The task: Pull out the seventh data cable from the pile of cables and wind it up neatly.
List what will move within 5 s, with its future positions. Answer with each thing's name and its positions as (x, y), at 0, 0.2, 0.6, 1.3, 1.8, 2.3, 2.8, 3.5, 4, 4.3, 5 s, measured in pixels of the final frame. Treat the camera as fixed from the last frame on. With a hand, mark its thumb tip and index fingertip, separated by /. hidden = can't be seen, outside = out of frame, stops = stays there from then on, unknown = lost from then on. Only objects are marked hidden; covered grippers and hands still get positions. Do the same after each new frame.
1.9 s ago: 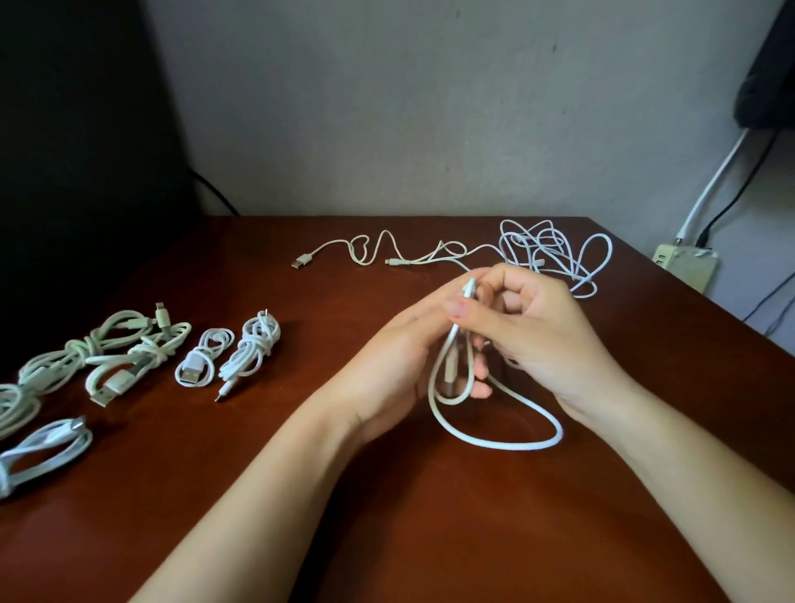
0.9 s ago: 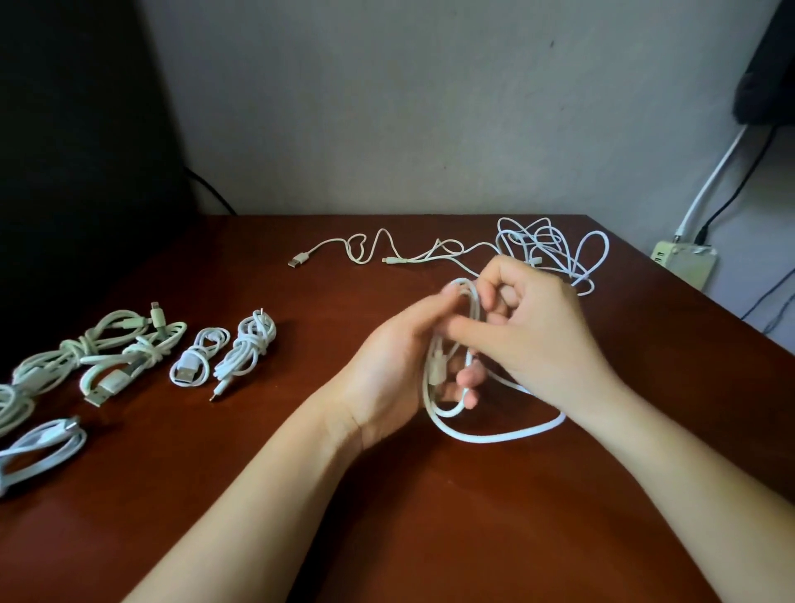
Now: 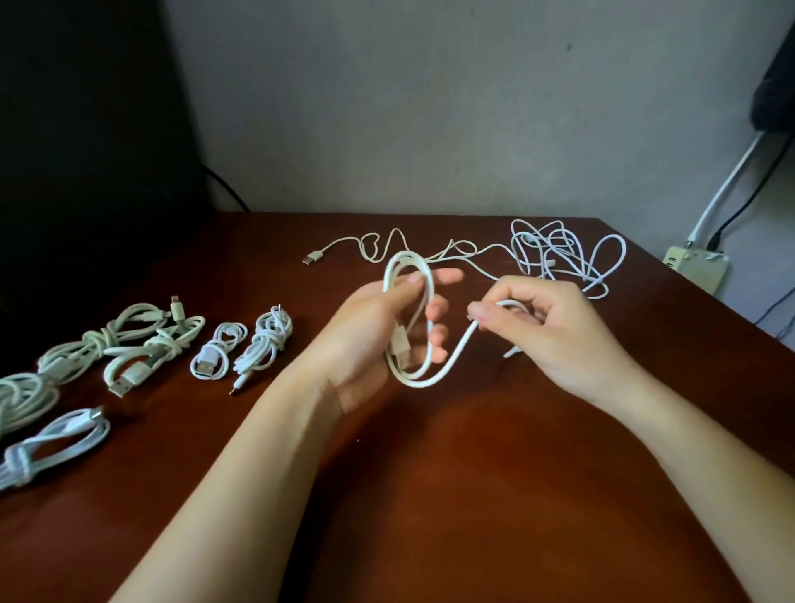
thick white data cable: (414, 326) (428, 333) (450, 345) (387, 290) (381, 291) (407, 306) (388, 320) (376, 307) (410, 346) (422, 354) (413, 339)
left hand: (426, 274)/(466, 277) (441, 289)/(481, 296) (466, 313)/(496, 329) (421, 257)/(437, 264) (389, 245)/(403, 265) (448, 243)/(446, 279) (368, 233)/(400, 263) (357, 222)/(393, 250) (444, 301)/(447, 332) (462, 345)/(468, 347) (442, 323)/(457, 327)
right hand: (465, 307)/(480, 330) (469, 313)/(489, 323) (468, 313)/(493, 310) (493, 298)/(491, 311) (449, 324)/(430, 295) (435, 364)/(407, 300) (444, 322)/(422, 276) (432, 356)/(449, 375) (429, 388)/(432, 315) (430, 395)/(443, 313) (467, 298)/(479, 285)

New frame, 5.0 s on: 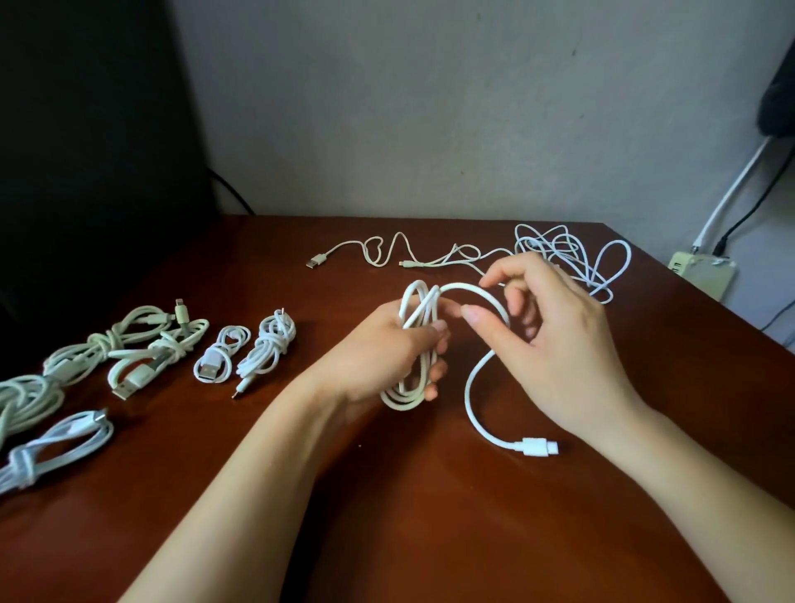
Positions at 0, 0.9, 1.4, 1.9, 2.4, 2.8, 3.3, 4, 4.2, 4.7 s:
thick white data cable: (416, 344) (475, 340) (482, 337) (483, 337) (460, 338) (423, 284) (479, 352) (532, 416) (522, 390) (419, 286)
left hand: (446, 328)/(461, 332) (486, 372)/(489, 336) (482, 356)/(485, 314) (486, 357)/(474, 364) (444, 351)/(447, 355) (448, 313)/(433, 333) (483, 409)/(470, 418) (502, 447)/(511, 469) (482, 405)/(490, 425) (426, 324)/(424, 340)
right hand: (471, 304)/(483, 290) (494, 284)/(479, 306) (466, 309)/(461, 321) (480, 303)/(469, 315) (463, 303)/(443, 311) (451, 331)/(426, 331) (517, 413)/(513, 392) (494, 393)/(517, 372) (481, 329)/(511, 335) (452, 321)/(441, 304)

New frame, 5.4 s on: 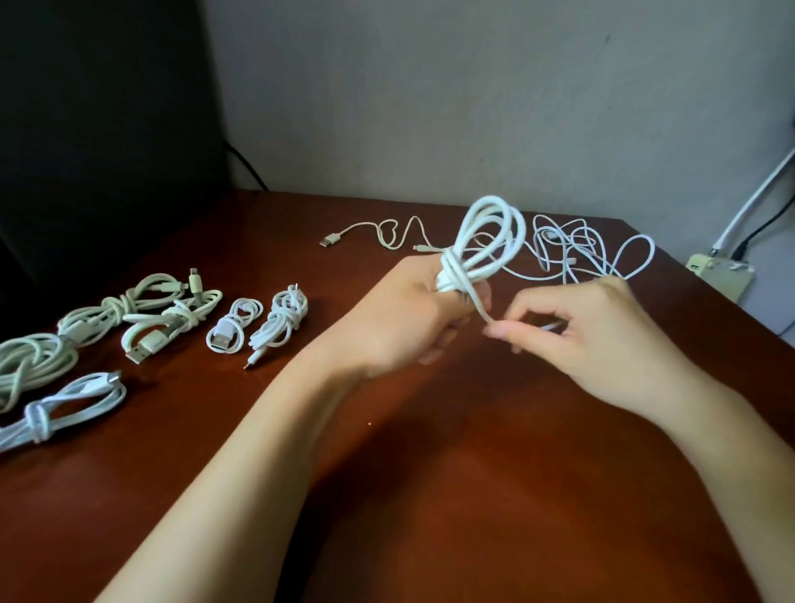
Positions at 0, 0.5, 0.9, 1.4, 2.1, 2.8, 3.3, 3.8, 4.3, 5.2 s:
thick white data cable: (472, 255) (525, 364) (522, 380) (471, 298) (491, 275) (492, 263) (494, 281) (491, 283) (492, 291) (491, 301)
left hand: (470, 298)/(472, 311) (483, 373)/(487, 388) (478, 378)/(485, 389) (454, 336)/(463, 355) (510, 333)/(500, 318) (515, 290)/(490, 300) (509, 307)/(500, 319) (508, 289)/(509, 318) (507, 299)/(507, 335) (479, 278)/(495, 314)
right hand: (486, 327)/(503, 344) (534, 347)/(512, 344) (518, 314)/(528, 320) (476, 316)/(484, 319) (519, 342)/(515, 330) (541, 297)/(507, 275) (497, 304)/(483, 273) (499, 304)/(482, 280) (513, 302)/(494, 263) (517, 264)/(511, 270)

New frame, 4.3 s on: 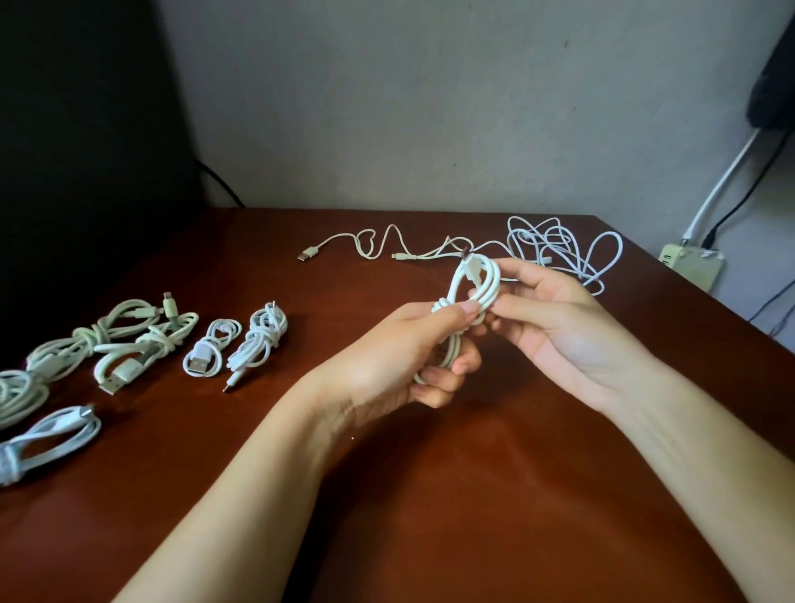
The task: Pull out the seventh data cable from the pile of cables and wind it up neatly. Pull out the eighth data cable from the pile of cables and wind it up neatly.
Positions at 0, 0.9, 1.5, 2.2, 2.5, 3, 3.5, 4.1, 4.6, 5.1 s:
thick white data cable: (462, 298) (463, 307) (476, 310) (466, 325) (436, 331) (258, 382) (132, 439) (121, 441) (111, 443) (111, 443)
left hand: (477, 304)/(479, 340) (451, 285)/(467, 320) (466, 318)/(484, 306) (460, 355)/(450, 312) (429, 355)/(416, 314) (245, 426)/(193, 431) (118, 492)/(74, 496) (193, 357)/(162, 385) (431, 296)/(419, 305) (464, 325)/(458, 333)
right hand: (483, 308)/(463, 270) (486, 270)/(481, 276) (495, 269)/(486, 263) (487, 310)/(484, 293) (461, 318)/(453, 310) (289, 332)/(292, 332) (162, 366)/(158, 356) (255, 331)/(245, 333) (494, 304)/(484, 308) (506, 298)/(543, 237)

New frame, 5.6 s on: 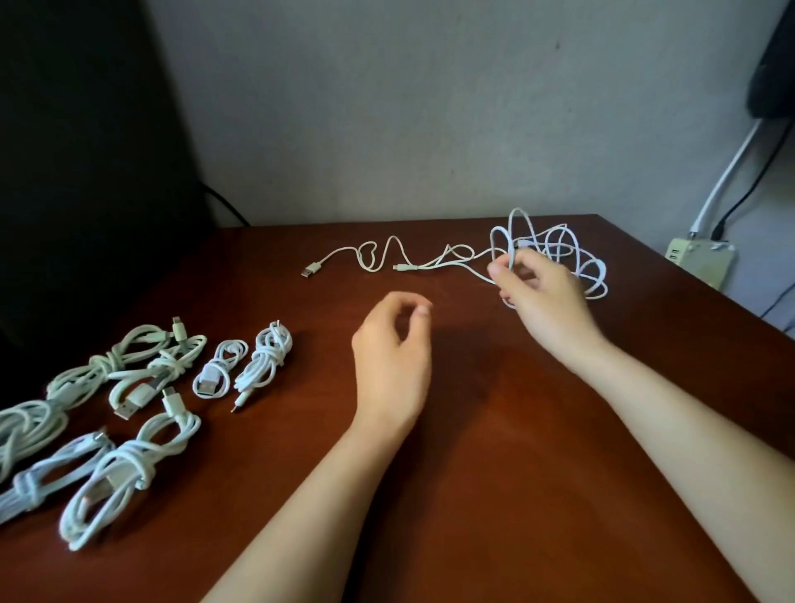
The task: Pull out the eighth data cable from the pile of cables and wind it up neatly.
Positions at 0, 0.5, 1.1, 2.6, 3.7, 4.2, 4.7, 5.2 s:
long white USB cable: (547, 252) (536, 277) (455, 286) (438, 302) (412, 313) (414, 324) (438, 356) (445, 353)
left hand: (419, 305)/(434, 306) (490, 316)/(482, 281) (359, 247)/(383, 261) (434, 280)/(431, 304) (431, 307)/(417, 328) (379, 264)/(394, 317) (437, 299)/(410, 350) (444, 332)/(421, 356)
right hand: (489, 266)/(487, 276) (450, 345)/(428, 337) (529, 266)/(532, 245) (502, 271)/(485, 262) (425, 354)/(417, 353) (541, 263)/(534, 258) (549, 270)/(532, 277) (588, 252)/(574, 233)

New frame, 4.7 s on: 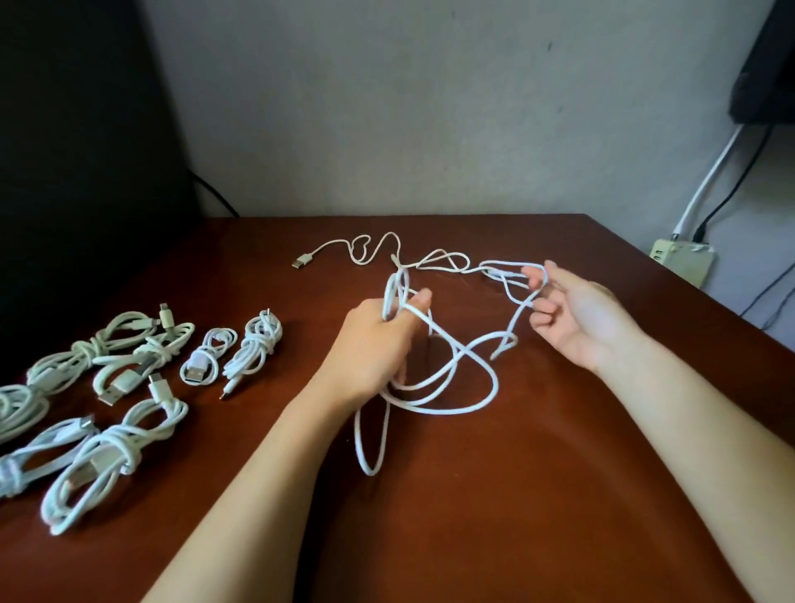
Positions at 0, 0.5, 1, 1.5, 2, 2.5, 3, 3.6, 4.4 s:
long white USB cable: (429, 348) (436, 344) (408, 318) (415, 300) (417, 279) (406, 292) (395, 297) (417, 289) (404, 307)
left hand: (429, 288)/(402, 338) (436, 322)/(413, 344) (375, 304)/(366, 294) (358, 248)/(339, 205) (398, 254)/(425, 261) (361, 244)/(396, 244) (350, 253)/(363, 232) (403, 242)/(382, 249) (398, 252)/(423, 260)
right hand: (539, 264)/(522, 270) (577, 247)/(564, 228) (517, 246)/(494, 236) (545, 232)/(523, 217) (415, 341)/(383, 338) (430, 325)/(431, 285) (425, 318)/(431, 317) (446, 288)/(454, 293) (453, 300)/(465, 261)

